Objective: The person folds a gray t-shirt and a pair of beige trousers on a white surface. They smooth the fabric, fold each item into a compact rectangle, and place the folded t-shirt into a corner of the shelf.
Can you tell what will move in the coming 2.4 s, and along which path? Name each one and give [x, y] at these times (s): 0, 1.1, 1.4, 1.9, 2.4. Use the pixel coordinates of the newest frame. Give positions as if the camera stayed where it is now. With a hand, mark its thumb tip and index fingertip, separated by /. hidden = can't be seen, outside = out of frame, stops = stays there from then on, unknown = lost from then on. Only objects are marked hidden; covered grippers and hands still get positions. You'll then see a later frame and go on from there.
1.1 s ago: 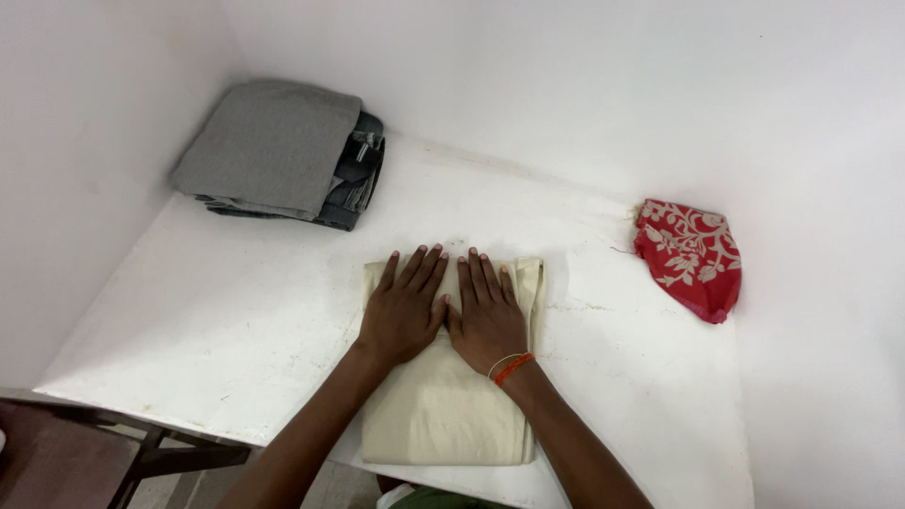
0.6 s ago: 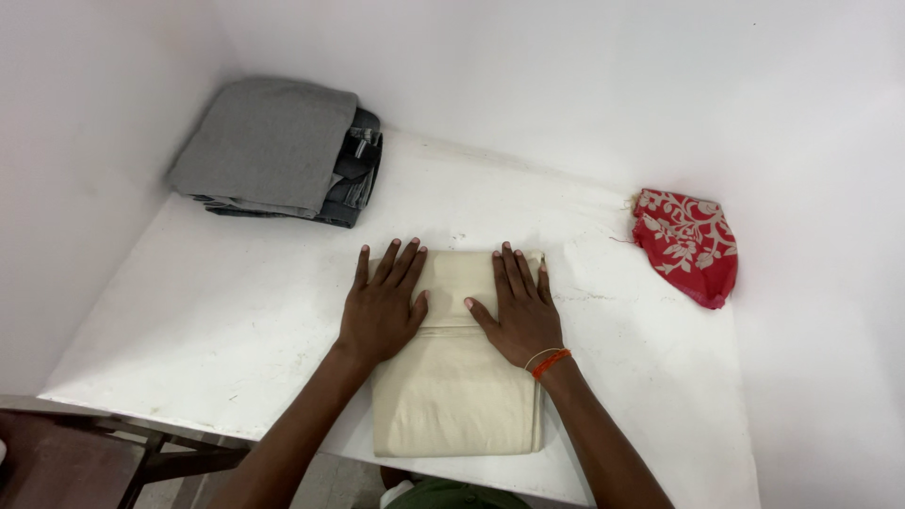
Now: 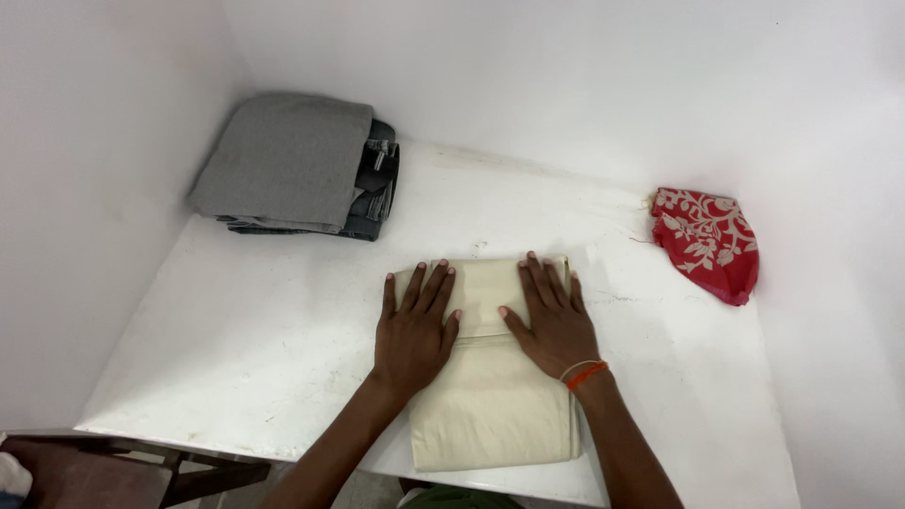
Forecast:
folded beige trousers: [491, 365] [488, 360] [481, 338] [484, 344] [507, 344]
left hand: [459, 314]/[448, 272] [502, 327]/[515, 293] [489, 319]/[461, 275] [534, 403]/[501, 347] [452, 353]/[418, 312]
right hand: [505, 310]/[526, 263] [547, 341]/[574, 305] [595, 336]/[614, 312] [541, 337]/[585, 280] [583, 326]/[627, 300]

